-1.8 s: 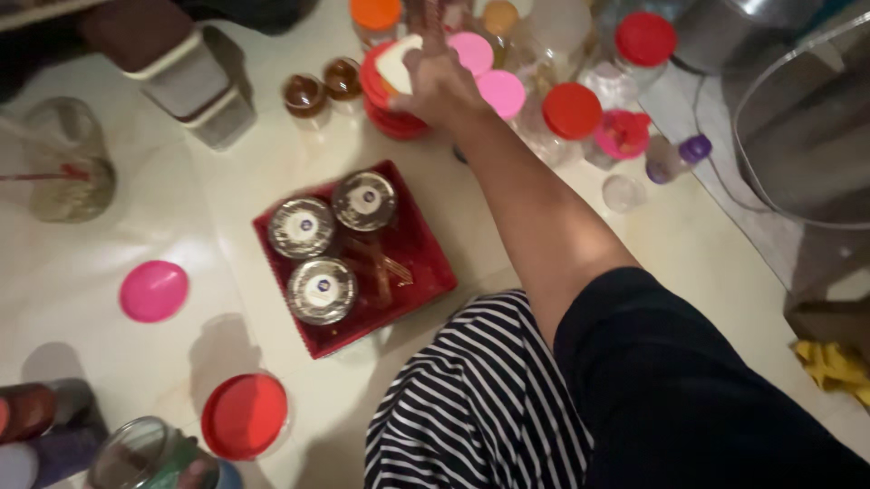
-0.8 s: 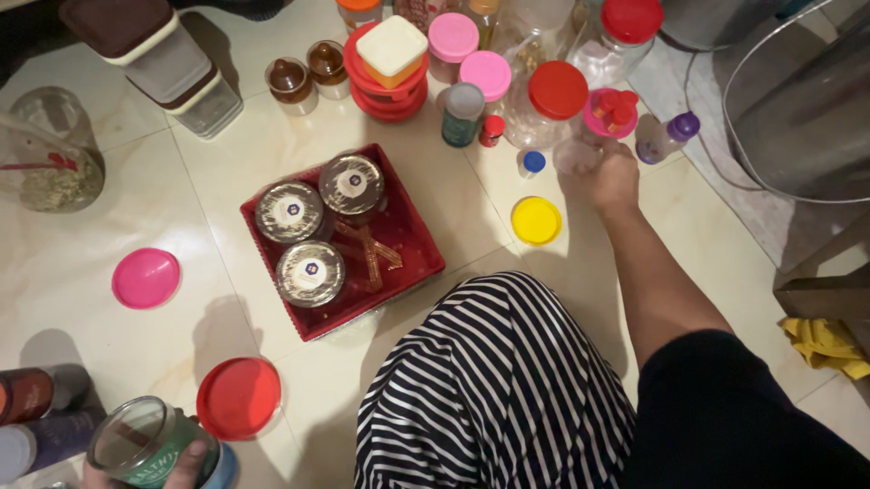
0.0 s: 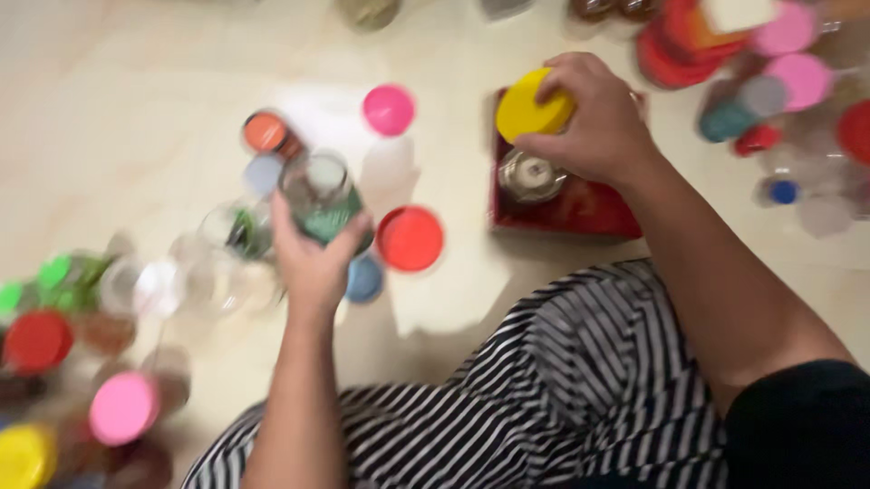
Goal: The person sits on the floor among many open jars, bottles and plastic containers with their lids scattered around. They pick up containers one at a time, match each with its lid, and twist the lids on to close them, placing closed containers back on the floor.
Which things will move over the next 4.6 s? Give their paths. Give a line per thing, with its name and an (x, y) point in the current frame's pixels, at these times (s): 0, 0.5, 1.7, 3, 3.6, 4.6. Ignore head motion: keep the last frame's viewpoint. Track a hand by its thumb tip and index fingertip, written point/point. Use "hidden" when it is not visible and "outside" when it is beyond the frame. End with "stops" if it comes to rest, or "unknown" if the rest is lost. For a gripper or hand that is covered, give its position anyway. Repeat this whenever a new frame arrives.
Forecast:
small glass jar with green label: (326, 201) (191, 219) (322, 217) (309, 223) stops
yellow lid: (533, 107) (420, 175) stops
large red lid: (409, 239) (405, 249) (390, 237) (389, 267) stops
small blue lid: (363, 278) (363, 278) (363, 278) (375, 283) stops
clear plastic jar with beige flakes: (242, 283) (242, 283) (242, 283) (253, 272) (267, 258) (265, 264)
left hand: (366, 220)/(313, 175) (262, 214)/(179, 191) (346, 227)/(275, 201) (239, 291)/(217, 288) (258, 281)/(245, 284) (231, 287)/(201, 279)
right hand: (525, 142)/(550, 94) (427, 258)/(431, 237) (413, 268)/(402, 217) (398, 303)/(357, 268) stops

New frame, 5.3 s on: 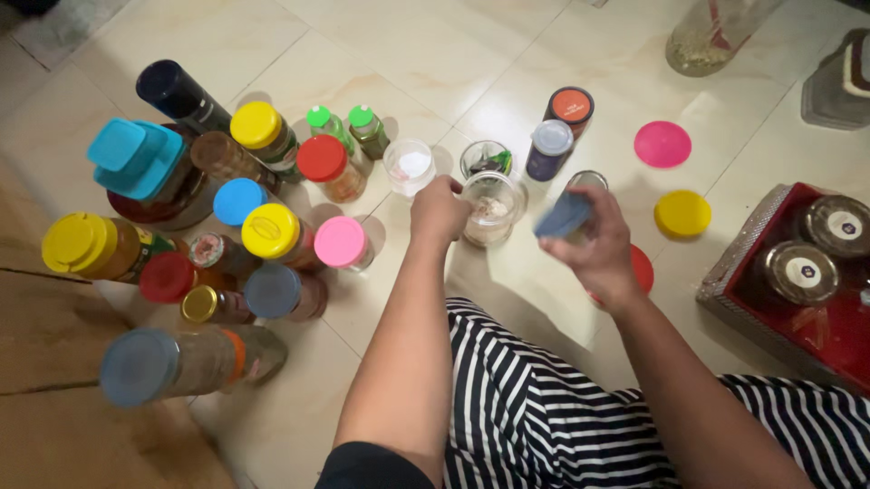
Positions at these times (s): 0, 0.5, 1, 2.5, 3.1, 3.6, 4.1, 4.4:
small blue lid: (563, 217) (491, 197) (504, 202) (594, 247) (394, 166) (420, 183) (525, 206) (660, 256)
clear plastic jar with beige flakes: (489, 208) (480, 225) (481, 227) (553, 225) (542, 224) (533, 223) stops
clear plastic jar with white powder: (409, 166) (409, 166) (409, 166) (409, 166) (409, 166) (432, 202) (516, 220) (605, 243)
left hand: (468, 208)/(458, 194) (465, 206)/(468, 200) (467, 228)/(461, 188) (532, 270)/(543, 200) (493, 249)/(500, 241) (455, 239)/(419, 167) (522, 269)/(505, 188) (604, 302)/(608, 208)
right hand: (540, 248)/(566, 196) (489, 232)/(500, 189) (497, 230)/(504, 179) (565, 272)/(599, 209) (424, 196)/(381, 155) (454, 226)/(418, 162) (534, 225)/(529, 177) (655, 261)/(616, 170)

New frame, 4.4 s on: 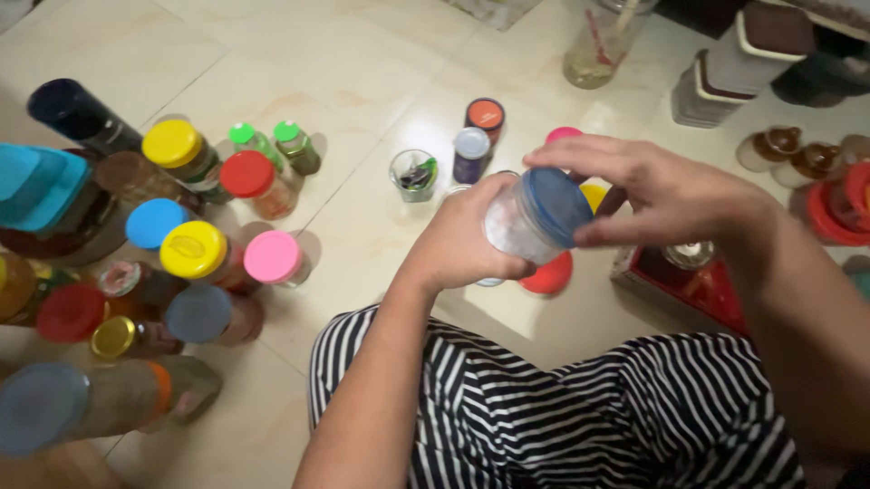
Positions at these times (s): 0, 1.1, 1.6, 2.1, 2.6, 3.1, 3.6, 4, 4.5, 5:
yellow lid: (594, 197) (594, 197) (594, 197) (583, 192) (558, 197) (560, 232) (573, 227) (567, 228) (559, 215) (662, 250)
small blue lid: (557, 206) (607, 268) (624, 227) (599, 241) stops
clear plastic jar with white powder: (523, 221) (572, 269) (562, 212) (521, 163) (531, 217) (537, 250) (543, 239) (537, 236) (537, 234) (616, 268)
left hand: (527, 272)/(523, 191) (561, 308)/(574, 239) (557, 255)/(551, 189) (527, 208)/(507, 140) (530, 257)/(529, 184) (527, 286)/(551, 228) (538, 280)/(552, 209) (536, 275)/(556, 201) (546, 273)/(546, 198) (621, 310)/(630, 228)
right hand: (563, 229)/(524, 154) (587, 294)/(582, 228) (606, 255)/(615, 199) (575, 208)/(576, 167) (579, 248)/(535, 176) (597, 272)/(536, 213) (581, 251)/(560, 189) (573, 260)/(543, 186) (553, 234)/(548, 186) (620, 289)/(636, 219)

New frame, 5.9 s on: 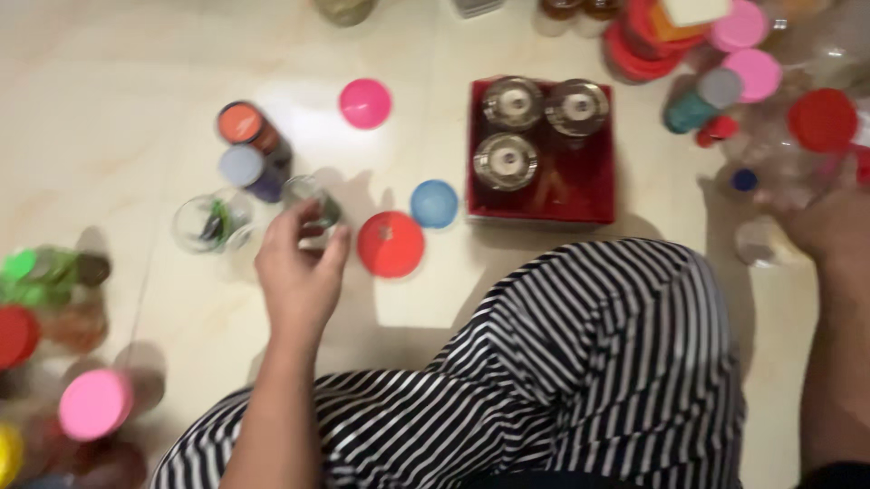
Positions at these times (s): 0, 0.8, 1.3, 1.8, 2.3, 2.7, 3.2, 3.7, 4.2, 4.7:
small blue lid: (434, 204) (421, 206) (412, 190) (409, 187) (427, 185) stops
clear plastic jar with beige flakes: (247, 251) (247, 251) (247, 251) (280, 256) (272, 259) (268, 254) (274, 262) stops
bright pink lid: (364, 103) (364, 103) (364, 103) (364, 103) (364, 103) (383, 106) (376, 78) (342, 149) (410, 193) (405, 178)
glass container with green packets: (207, 223) (207, 223) (207, 223) (207, 223) (207, 223) (207, 223) (212, 216) (268, 172) (389, 223) (394, 212)
left hand: (346, 228)/(320, 204) (118, 228)/(103, 220) (246, 250)/(220, 233) (242, 265)/(247, 243) (240, 265)/(239, 247) (237, 258)/(233, 242) (247, 224)/(163, 216) (301, 214)/(199, 129) (389, 253)/(362, 185) (348, 211)/(368, 170)
right hand: (756, 199)/(855, 158) (432, 229)/(409, 188) (416, 215)/(406, 164) (413, 214)/(407, 164) (387, 137)/(385, 122) (380, 124)/(397, 120) (405, 65)/(395, 64) (365, 129)/(360, 106) (427, 216)/(394, 168) (415, 217)/(389, 141)

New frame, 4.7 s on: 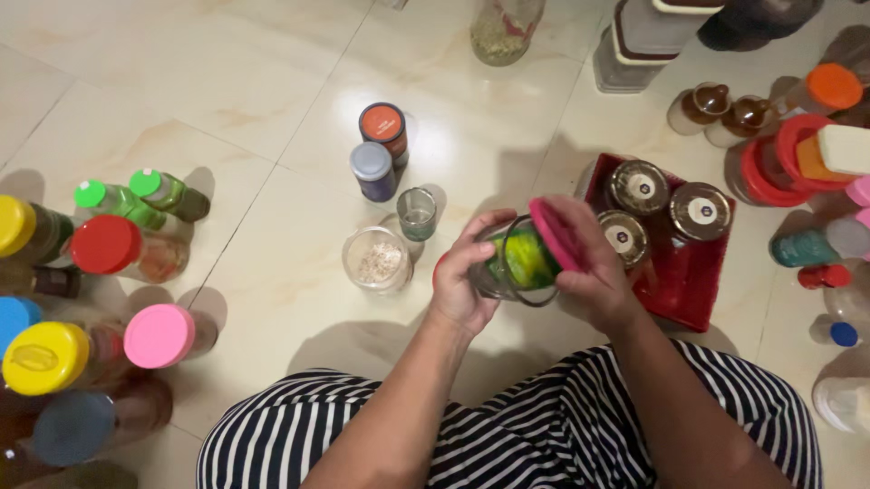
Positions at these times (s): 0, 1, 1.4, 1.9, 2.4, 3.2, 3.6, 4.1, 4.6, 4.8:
bright pink lid: (556, 236) (514, 232) (517, 237) (522, 224) (519, 233) (540, 245) (557, 266) (550, 263) (550, 303) (559, 307)
glass container with green packets: (517, 258) (509, 261) (510, 261) (518, 262) (511, 271) (524, 278) (515, 271) (510, 279) (474, 286) (476, 296)
left hand: (485, 245)/(509, 213) (472, 220)/(512, 219) (472, 219)/(506, 221) (508, 238)/(501, 210) (495, 242)/(494, 226) (542, 265)/(512, 220) (520, 272)/(520, 224) (500, 238)/(506, 243) (496, 242)/(517, 247) (501, 248)/(522, 253)
right hand: (559, 277)/(549, 197) (498, 317)/(521, 229) (490, 299)/(526, 238) (513, 314)/(530, 227) (501, 308)/(538, 233) (512, 305)/(547, 248) (552, 297)/(544, 228) (554, 279)/(536, 242) (541, 369)/(536, 300) (535, 366)/(538, 289)

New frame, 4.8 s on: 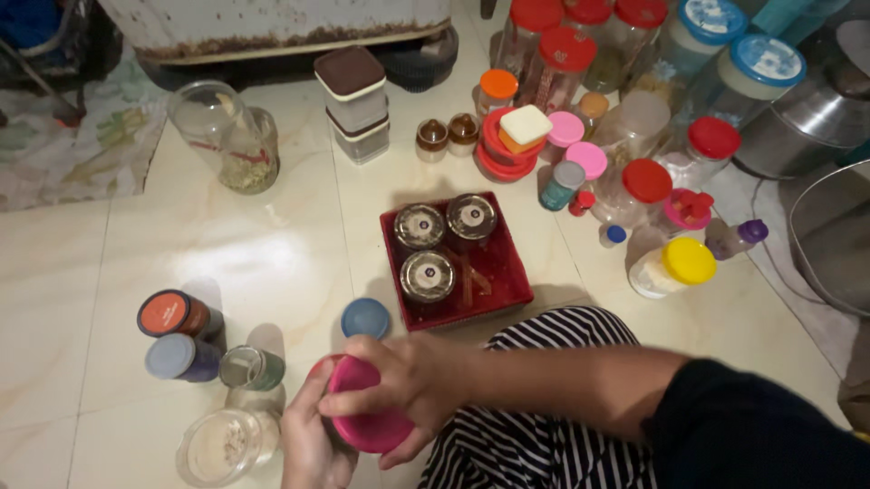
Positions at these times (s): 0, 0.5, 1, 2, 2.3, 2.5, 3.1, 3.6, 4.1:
bright pink lid: (368, 405) (366, 361) (388, 396) (442, 282) (476, 257) (467, 265) (466, 260) (439, 235) (403, 237)
glass container with green packets: (333, 418) (349, 379) (368, 402) (428, 296) (476, 275) (469, 281) (465, 273) (440, 247) (405, 246)
red box holding metal-lidded jars: (455, 259) (455, 259) (455, 259) (455, 259) (455, 259) (455, 259) (438, 256) (413, 231) (378, 231)
tall clear jar with herbs and red spoon: (227, 137) (227, 137) (227, 137) (227, 137) (227, 137) (227, 137) (227, 137) (227, 137) (203, 129)
left hand: (318, 368)/(341, 357) (322, 359)/(335, 350) (340, 364)/(356, 362) (345, 354)/(345, 336) (350, 349)/(350, 341) (352, 349)/(351, 340) (359, 356)/(357, 347) (359, 348)/(347, 343) (225, 151)/(197, 113)
right hand: (382, 472)/(330, 412) (349, 399)/(351, 322) (376, 452)/(358, 358) (430, 322)/(438, 254) (469, 287)/(482, 225) (459, 295)/(477, 227) (505, 250)/(498, 243) (473, 227)/(474, 222) (437, 231)/(441, 224)

